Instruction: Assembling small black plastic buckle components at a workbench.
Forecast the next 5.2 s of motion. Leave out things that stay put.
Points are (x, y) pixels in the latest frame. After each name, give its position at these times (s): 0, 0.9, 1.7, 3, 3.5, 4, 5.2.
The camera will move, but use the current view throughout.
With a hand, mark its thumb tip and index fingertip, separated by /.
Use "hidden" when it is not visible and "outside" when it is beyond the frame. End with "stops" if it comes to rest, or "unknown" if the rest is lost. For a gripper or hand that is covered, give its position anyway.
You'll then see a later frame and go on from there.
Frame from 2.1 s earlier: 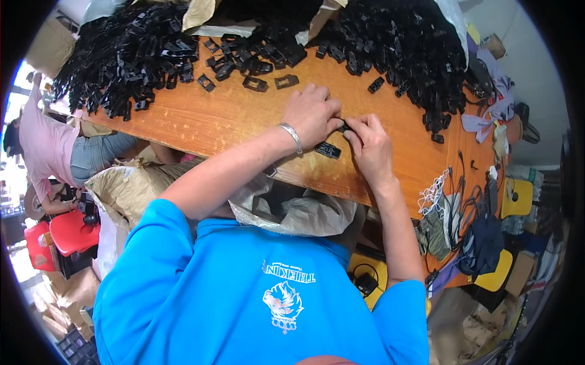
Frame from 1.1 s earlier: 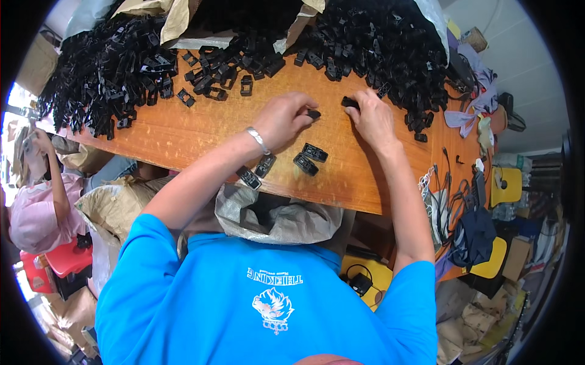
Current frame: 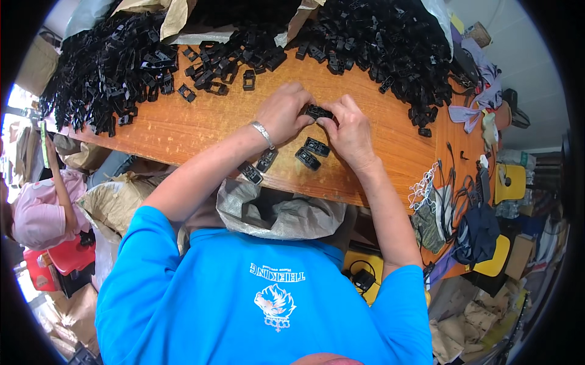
black plastic buckle frame: (315, 112) (320, 146) stops
black plastic buckle frame: hidden hidden (341, 110) (327, 113) (324, 112) (327, 117) (326, 137)
black plastic buckle insert: hidden (334, 62) (345, 113) (350, 112) (331, 112) hidden hidden
black plastic buckle frame: hidden hidden (296, 80) (296, 80) (296, 80) (296, 80) (325, 100)
left hand: (310, 120)/(309, 106) (317, 66)/(320, 48) (334, 111)/(337, 98) (314, 116)/(317, 102) (315, 115)/(315, 103) (321, 111)/(313, 106) (320, 105)/(321, 89)
right hand: (322, 120)/(322, 108) (332, 73)/(340, 63) (339, 114)/(345, 105) (356, 116)/(355, 105) (327, 118)/(330, 108) (327, 123)/(329, 111) (381, 97)/(378, 87)

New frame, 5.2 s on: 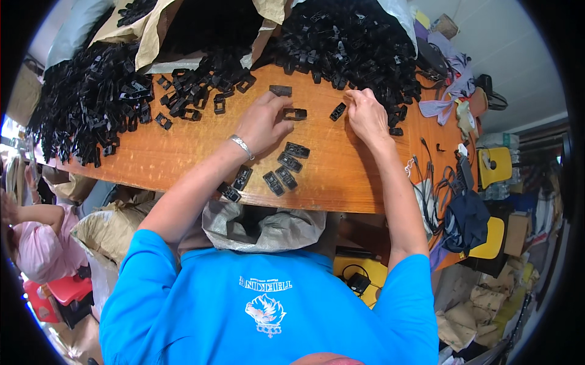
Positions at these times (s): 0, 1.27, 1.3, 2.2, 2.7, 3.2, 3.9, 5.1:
black plastic buckle frame: (294, 114) (292, 120) (292, 125) (295, 141) stops
black plastic buckle insert: (338, 111) (298, 122) (297, 127) hidden hidden hidden hidden hidden
black plastic buckle frame: (281, 90) (281, 90) (281, 90) (297, 104) (306, 112) (301, 114) (304, 116) (320, 144)
black plastic buckle insert: hidden hidden hidden (313, 90) (313, 114) (313, 109) (311, 115) hidden
left hand: (290, 120)/(290, 104) (289, 121)/(283, 117) (288, 121)/(282, 118) (291, 105)/(284, 98) (306, 115)/(305, 103) (298, 106)/(294, 96) (298, 112)/(292, 109) (288, 86)/(294, 67)
right hand: (350, 104)/(347, 95) (299, 129)/(297, 119) (298, 131)/(296, 119) (316, 92)/(322, 85) (317, 104)/(312, 110) (311, 118)/(314, 105) (305, 121)/(307, 111) (322, 151)/(322, 139)

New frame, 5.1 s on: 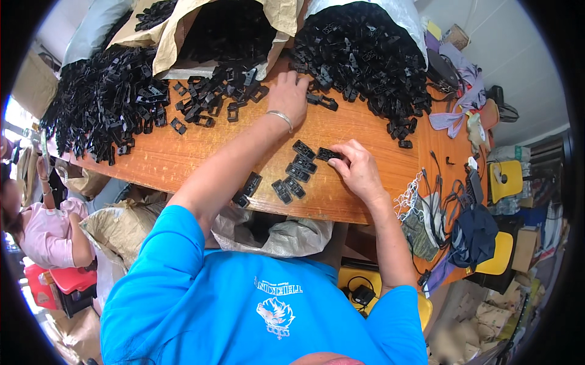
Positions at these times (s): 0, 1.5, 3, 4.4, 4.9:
black plastic buckle frame: hidden (323, 114) (327, 136) (323, 148) (323, 148)
black plastic buckle frame: hidden hidden hidden (329, 115) (335, 134)
black plastic buckle insert: hidden hidden (362, 116) (360, 117) (358, 134)
left hand: (300, 97)/(306, 78) (318, 123)/(315, 116) (316, 137)/(324, 127) (330, 123)/(324, 107) (324, 130)/(335, 121)
right hand: (331, 162)/(332, 151) (348, 95)/(352, 89) (346, 139)/(355, 132) (359, 121)/(365, 112) (356, 134)/(356, 129)

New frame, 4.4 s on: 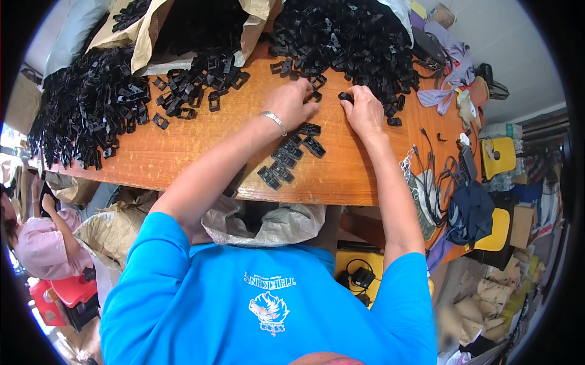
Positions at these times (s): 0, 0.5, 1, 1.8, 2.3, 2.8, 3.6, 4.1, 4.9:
black plastic buckle frame: (314, 96) (321, 115) (317, 114) (319, 113) (278, 137) hidden hidden hidden hidden
black plastic buckle insert: (346, 97) (344, 113) (331, 114) hidden hidden hidden hidden hidden hidden
bunch of black buckle frames: hidden hidden hidden hidden hidden (179, 106) (207, 90) (254, 102) (270, 104)
bunch of black buckle inserts: hidden hidden hidden hidden hidden (383, 117) (393, 108) (369, 100) (334, 108)
left hand: (315, 104)/(307, 88) (309, 112)/(320, 102) (306, 119)/(307, 109) (315, 117)/(308, 109) (266, 157)/(269, 134) (243, 195)/(252, 187) (207, 106)/(189, 78) (253, 118)/(243, 88) (261, 151)/(261, 139)
right hand: (345, 100)/(351, 91) (343, 113)/(342, 108) (326, 120)/(333, 109) (321, 121)/(321, 112) (286, 145)/(289, 132) (257, 199)/(258, 187) (388, 118)/(398, 108) (355, 105)/(371, 94) (339, 134)/(343, 122)

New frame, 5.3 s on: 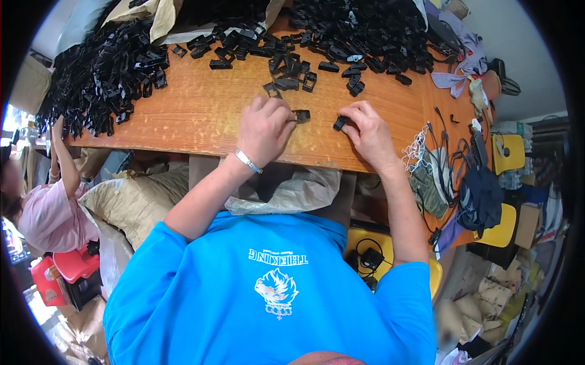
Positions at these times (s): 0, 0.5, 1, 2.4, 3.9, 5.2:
black plastic buckle frame: (300, 116) (310, 136) (306, 127) (295, 145) stops
black plastic buckle insert: (340, 122) (317, 138) (317, 144) hidden hidden hidden
black plastic buckle frame: (272, 91) (272, 91) (272, 91) (270, 90) (296, 107) (307, 114)
black plastic buckle insert: hidden hidden hidden (355, 87) (338, 117) (316, 117)
left hand: (290, 124)/(288, 120) (311, 146)/(317, 130) (300, 148)/(295, 127) (267, 97)/(268, 89) (301, 126)/(288, 107) (296, 123)/(300, 110)
right hand: (346, 128)/(344, 115) (316, 139)/(316, 133) (319, 149)/(318, 134) (349, 99)/(353, 87) (343, 107)/(340, 112) (316, 126)/(318, 111)

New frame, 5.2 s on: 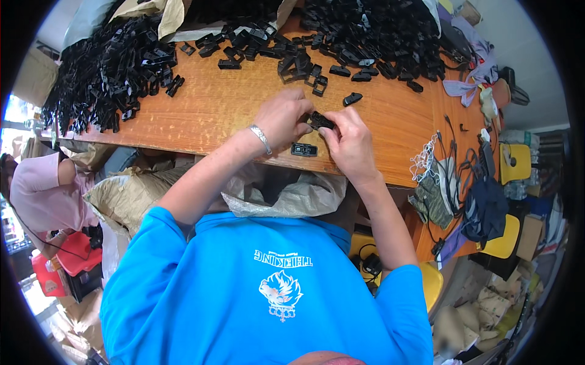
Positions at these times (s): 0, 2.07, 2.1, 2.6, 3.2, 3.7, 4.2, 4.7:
black plastic buckle frame: (316, 120) (313, 142) (313, 142) (313, 142) (313, 142) hidden hidden hidden
black plastic buckle frame: hidden (324, 100) (324, 101) (313, 104) (313, 110) (304, 137) stops
black plastic buckle insert: (352, 99) (354, 108) (352, 108) (324, 105) hidden hidden hidden hidden
black plastic buckle frame: hidden hidden hidden hidden hidden (293, 75) (307, 98) (304, 102)
black plastic buckle insert: (340, 71) (340, 71) (340, 71) (340, 71) (340, 71) (340, 71) (340, 92) (318, 101)
left hand: (304, 127)/(308, 114) (318, 109)/(320, 100) (318, 111)/(318, 101) (314, 113)/(310, 99) (309, 102)/(299, 100) (291, 83)/(285, 77) (302, 104)/(309, 92) (299, 109)/(297, 95)
right hand: (325, 131)/(327, 116) (351, 114)/(356, 103) (348, 114)/(353, 103) (320, 113)/(322, 99) (316, 118)/(316, 101) (333, 100)/(333, 87) (344, 94)/(344, 87) (320, 108)/(319, 95)

